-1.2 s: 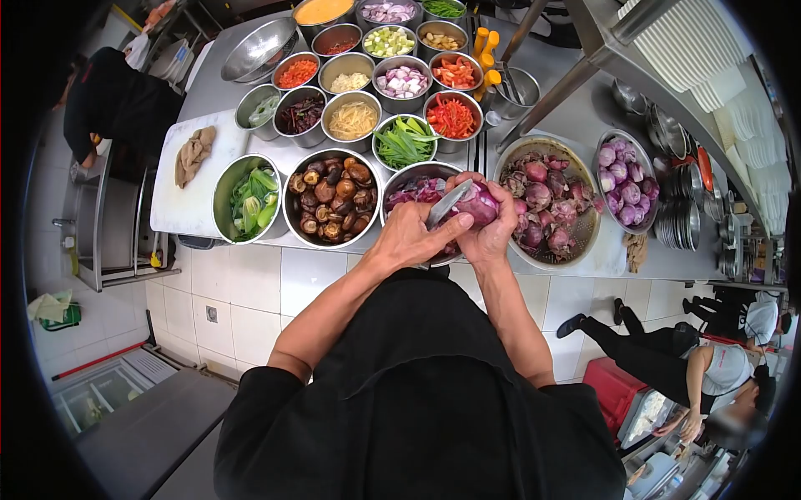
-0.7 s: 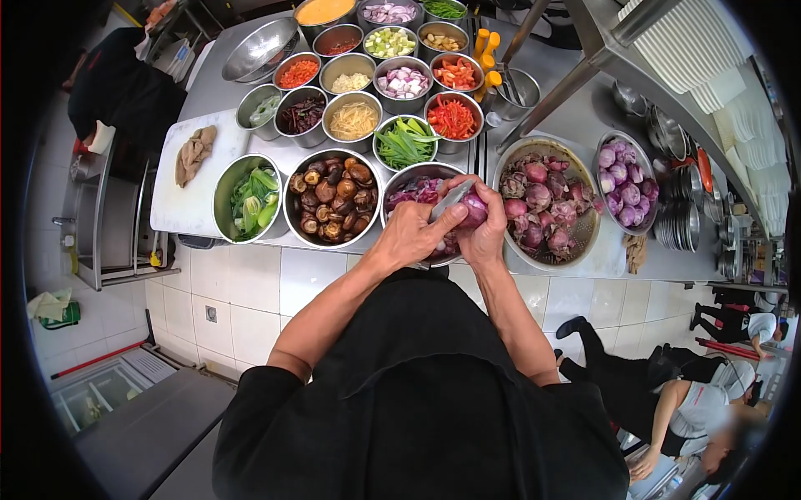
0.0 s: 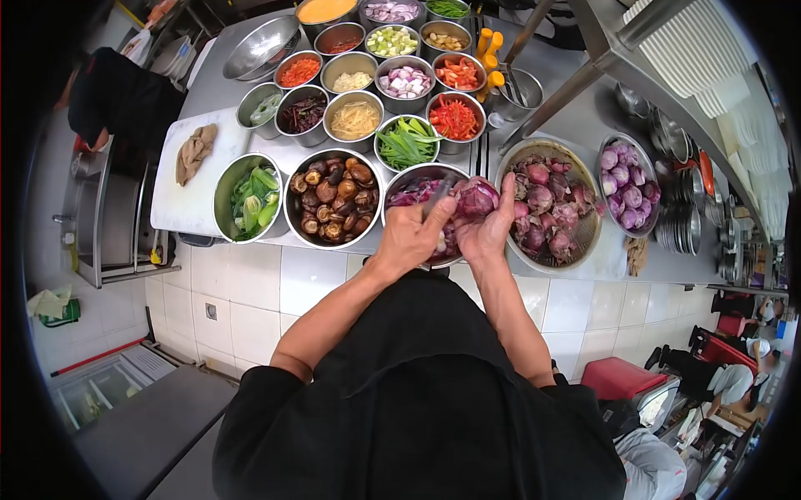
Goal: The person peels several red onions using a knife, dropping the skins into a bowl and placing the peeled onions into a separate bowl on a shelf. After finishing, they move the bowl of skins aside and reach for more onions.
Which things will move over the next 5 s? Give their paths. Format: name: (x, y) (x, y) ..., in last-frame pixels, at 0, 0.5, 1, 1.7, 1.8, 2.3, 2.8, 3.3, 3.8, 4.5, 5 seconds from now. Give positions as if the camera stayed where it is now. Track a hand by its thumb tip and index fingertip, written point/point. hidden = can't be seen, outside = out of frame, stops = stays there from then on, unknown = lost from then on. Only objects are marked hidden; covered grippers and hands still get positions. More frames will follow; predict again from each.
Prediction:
small paring knife: (434, 200) (425, 192) (444, 199) (440, 197) (455, 209) (457, 220) (439, 206) (428, 192) (447, 205) stops
red onion: (476, 199) (478, 197) (470, 199) (463, 198) (463, 196) (466, 197) (478, 189) (481, 201) (476, 210) (469, 214) (466, 214)
left hand: (453, 201)/(437, 231) (435, 214)/(415, 211) (463, 204)/(436, 228) (456, 200)/(435, 222) (470, 216)/(446, 231) (465, 230)/(451, 230) (451, 217)/(427, 227) (437, 214)/(422, 215) (466, 226)/(437, 231) (466, 229)/(422, 238) (458, 219)/(434, 235)
right hand: (515, 177)/(478, 180) (501, 179)/(476, 178) (486, 180)/(466, 175) (489, 170)/(458, 179) (496, 168)/(460, 180) (486, 176)/(469, 176) (510, 170)/(484, 177) (505, 177)/(486, 179) (484, 180)/(470, 184) (472, 185)/(458, 189) (468, 185)/(455, 189)

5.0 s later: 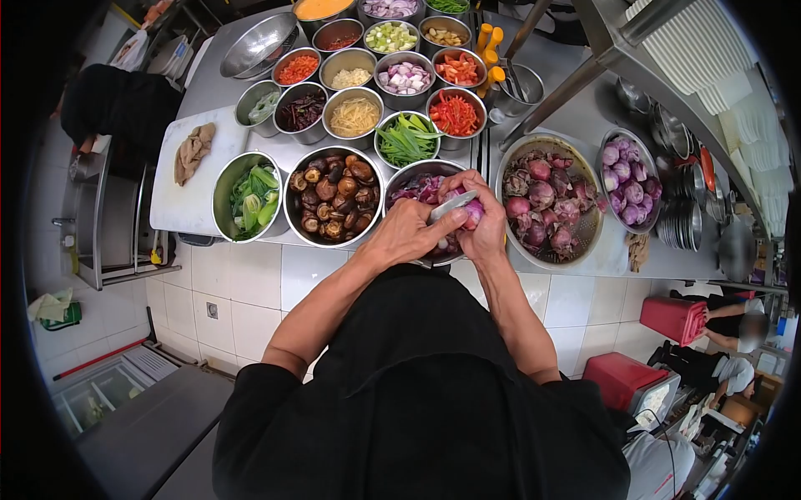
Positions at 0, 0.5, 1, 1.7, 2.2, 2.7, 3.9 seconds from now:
small paring knife: (448, 207) (469, 241) (421, 194) (423, 192) (425, 195) (429, 183) (405, 206)
red onion: (468, 211) (471, 195) (535, 197) (672, 167) (653, 163) stops
unpeeled red onion: hidden hidden hidden hidden hidden (574, 210) (556, 192)
left hand: (460, 217)/(436, 232) (480, 250)/(452, 250) (426, 207)/(404, 213) (442, 204)/(421, 208) (446, 206)/(424, 210) (448, 198)/(425, 203) (425, 218)/(408, 223)
right hand: (469, 181)/(457, 186) (492, 173)/(475, 175) (558, 186)/(547, 180) (665, 153)/(677, 161) (639, 160)/(647, 155) (572, 210)/(576, 196) (569, 188)/(557, 165)

